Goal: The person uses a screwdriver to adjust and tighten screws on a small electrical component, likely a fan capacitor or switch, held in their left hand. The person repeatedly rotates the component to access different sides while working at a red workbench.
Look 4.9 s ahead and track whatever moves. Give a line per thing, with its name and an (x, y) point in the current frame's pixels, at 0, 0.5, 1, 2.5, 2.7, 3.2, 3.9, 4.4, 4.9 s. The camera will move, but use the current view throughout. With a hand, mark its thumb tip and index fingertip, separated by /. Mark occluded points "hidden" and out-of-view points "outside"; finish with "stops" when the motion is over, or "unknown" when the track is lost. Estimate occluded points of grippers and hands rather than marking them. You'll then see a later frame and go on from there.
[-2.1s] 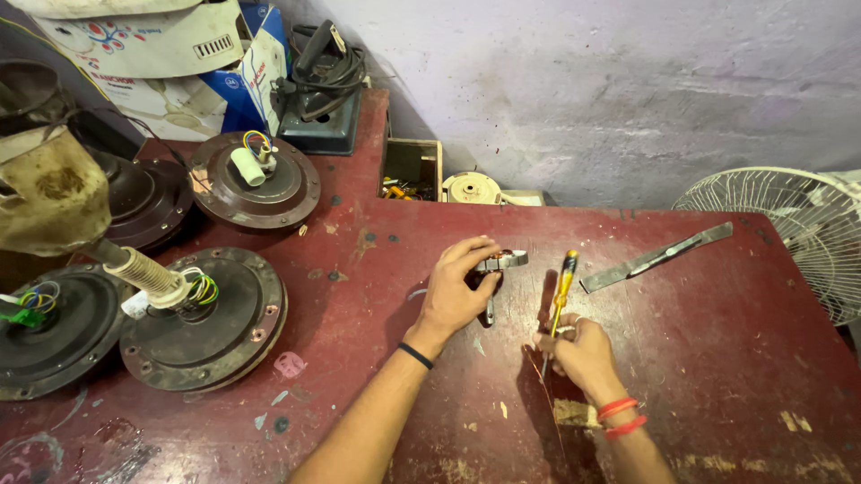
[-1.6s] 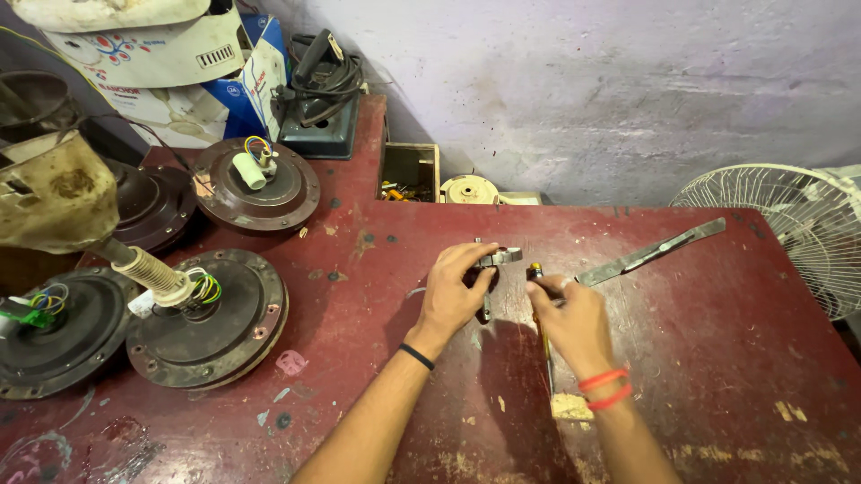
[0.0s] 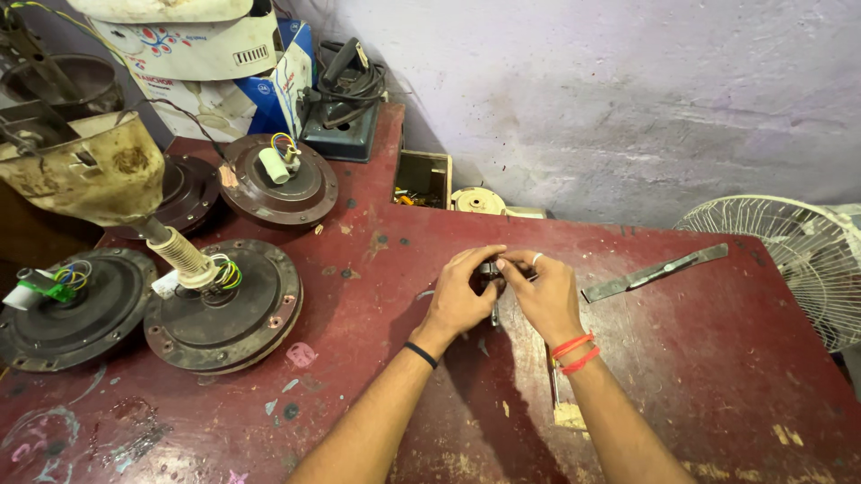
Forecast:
left hand: (496, 282)/(501, 247) (491, 277)/(499, 259) (491, 278)/(498, 255) (476, 290)/(476, 252) (469, 291)/(474, 257) (494, 270)/(487, 259) (495, 270)/(491, 258) (504, 281)/(502, 255) (495, 278)/(507, 255)
right hand: (502, 263)/(504, 258) (506, 253)/(511, 252) (513, 275)/(515, 273) (515, 303)/(528, 282) (493, 289)/(495, 248) (508, 284)/(509, 256) (512, 285)/(513, 256) (515, 285)/(514, 255) (506, 275)/(515, 258)

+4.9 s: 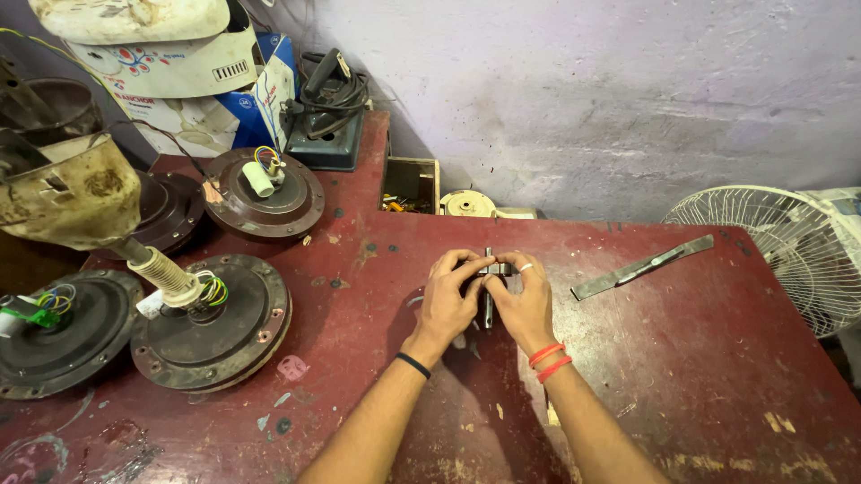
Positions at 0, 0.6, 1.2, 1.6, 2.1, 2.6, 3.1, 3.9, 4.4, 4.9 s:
right hand: (490, 277)/(499, 260) (494, 283)/(496, 259) (496, 277)/(498, 256) (498, 282)/(503, 255) (490, 279)/(491, 258) (502, 288)/(520, 270) (489, 303)/(493, 298) (487, 345)/(483, 344) (494, 270)/(498, 267) (490, 254)/(492, 254)

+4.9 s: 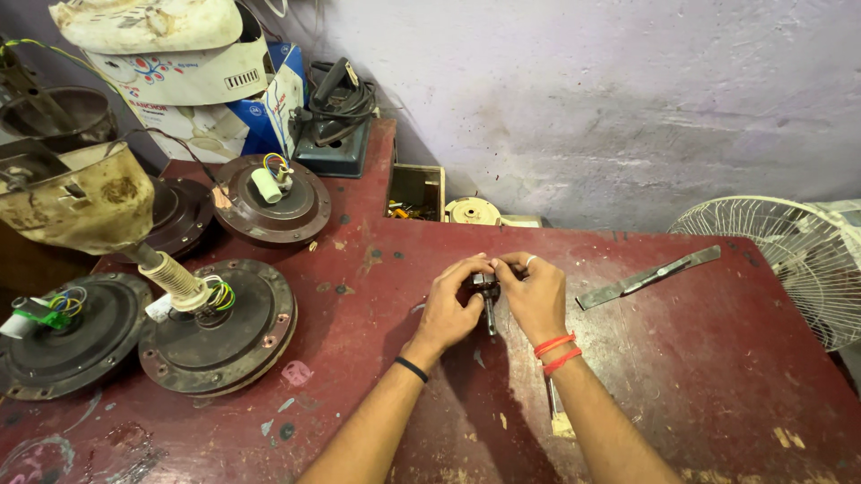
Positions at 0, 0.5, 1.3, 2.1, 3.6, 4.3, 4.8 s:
left hand: (476, 295)/(488, 268) (492, 286)/(490, 264) stops
right hand: (497, 261)/(499, 261) (504, 280)/(505, 275) (502, 308)/(503, 307) (491, 362)/(493, 357) (511, 282)/(506, 265) (500, 304)/(506, 307) (499, 288)/(495, 277)

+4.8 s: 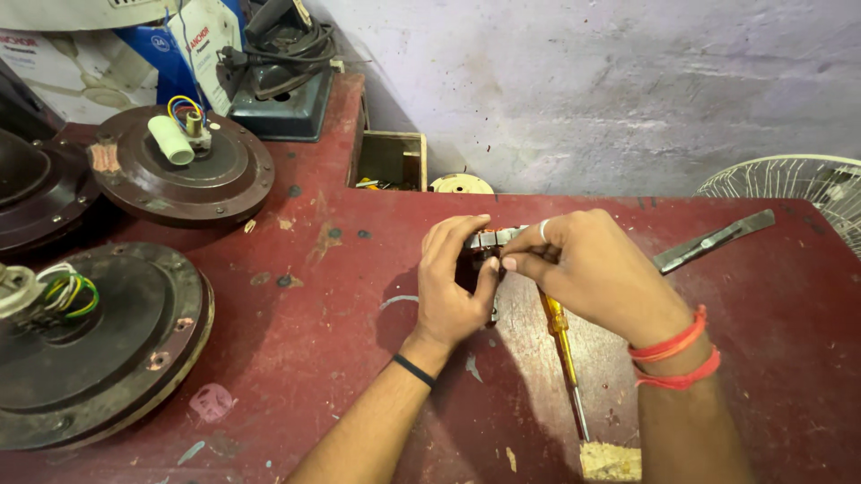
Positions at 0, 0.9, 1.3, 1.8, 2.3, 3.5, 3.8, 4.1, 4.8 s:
small motor stator with copper windings and shaft: (490, 243) (494, 252) (501, 248) (501, 249) (503, 248) (510, 244) (509, 246) (505, 246) (499, 247)
left hand: (497, 259)/(485, 219) (503, 259)/(504, 234) (507, 257)/(504, 234) (506, 264)/(506, 232) (506, 260)/(497, 232) (511, 258)/(509, 225) (509, 258)/(507, 225) (519, 262)/(503, 222) (504, 267)/(500, 223)
right hand: (512, 262)/(504, 246) (512, 291)/(509, 263) (529, 228)/(528, 220) (520, 222)/(522, 218) (521, 256)/(533, 267) (534, 285)/(552, 274) (517, 286)/(526, 274) (530, 299)/(524, 306) (519, 270)/(516, 257)

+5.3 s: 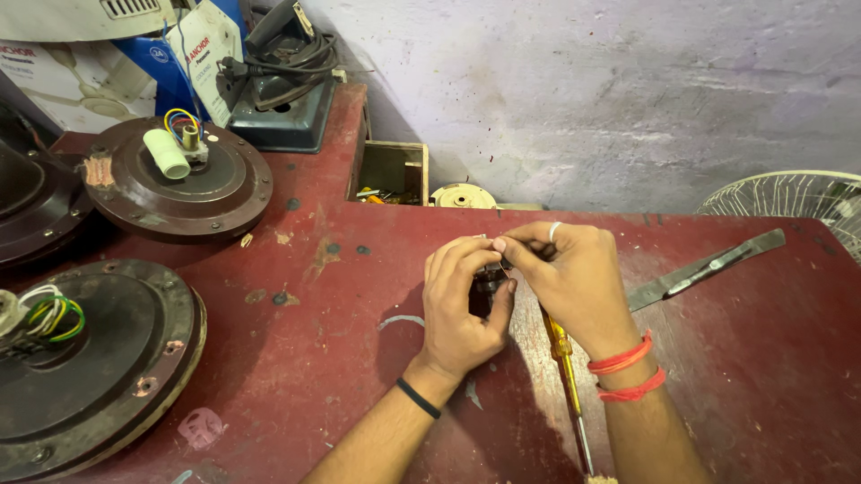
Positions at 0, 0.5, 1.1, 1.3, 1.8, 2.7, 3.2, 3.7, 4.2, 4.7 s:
left hand: (512, 283)/(498, 253) (494, 279)/(497, 250) (495, 280)/(490, 244) (495, 284)/(489, 240) (500, 280)/(498, 242) (502, 280)/(499, 251) (503, 280)/(501, 249) (504, 282)/(498, 252) (511, 280)/(501, 253) (512, 276)/(498, 254)
right hand: (505, 241)/(504, 236) (508, 244)/(509, 242) (512, 241)/(516, 239) (514, 242)/(518, 239) (533, 276)/(542, 270) (530, 300)/(534, 277) (515, 279)/(516, 251) (513, 278)/(516, 252) (524, 296)/(536, 284) (534, 321)/(527, 333)

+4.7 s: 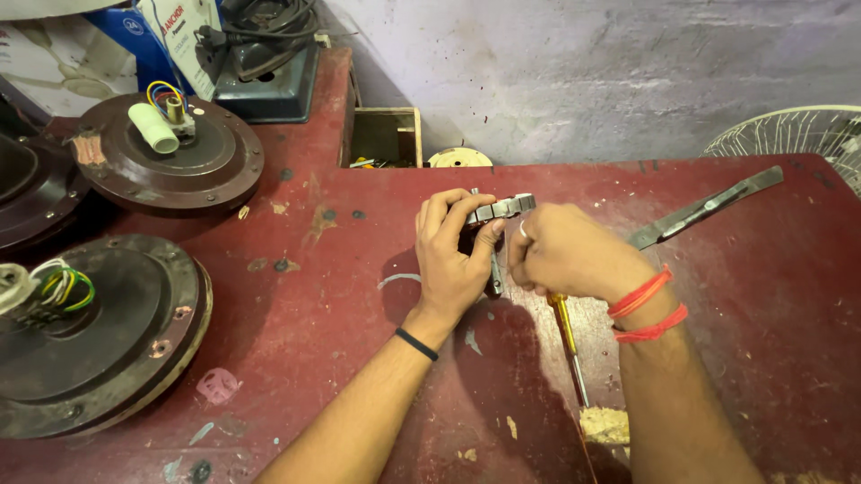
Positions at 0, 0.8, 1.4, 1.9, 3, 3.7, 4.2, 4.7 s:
yellow-handled screwdriver: (560, 311) (560, 311) (560, 311) (567, 307) (603, 51) (534, 84) (534, 79) (575, 72)
left hand: (503, 222)/(488, 201) (491, 229)/(487, 204) (495, 224)/(486, 190) (487, 229)/(477, 181) (491, 223)/(481, 197) (494, 218)/(482, 201) stops
right hand: (527, 265)/(521, 277) (496, 258)/(515, 267) (516, 265)/(519, 278) (556, 274)/(581, 279) (576, 69)/(596, 42) (507, 108)/(504, 78) (513, 95)/(511, 108) (560, 77)/(556, 93)

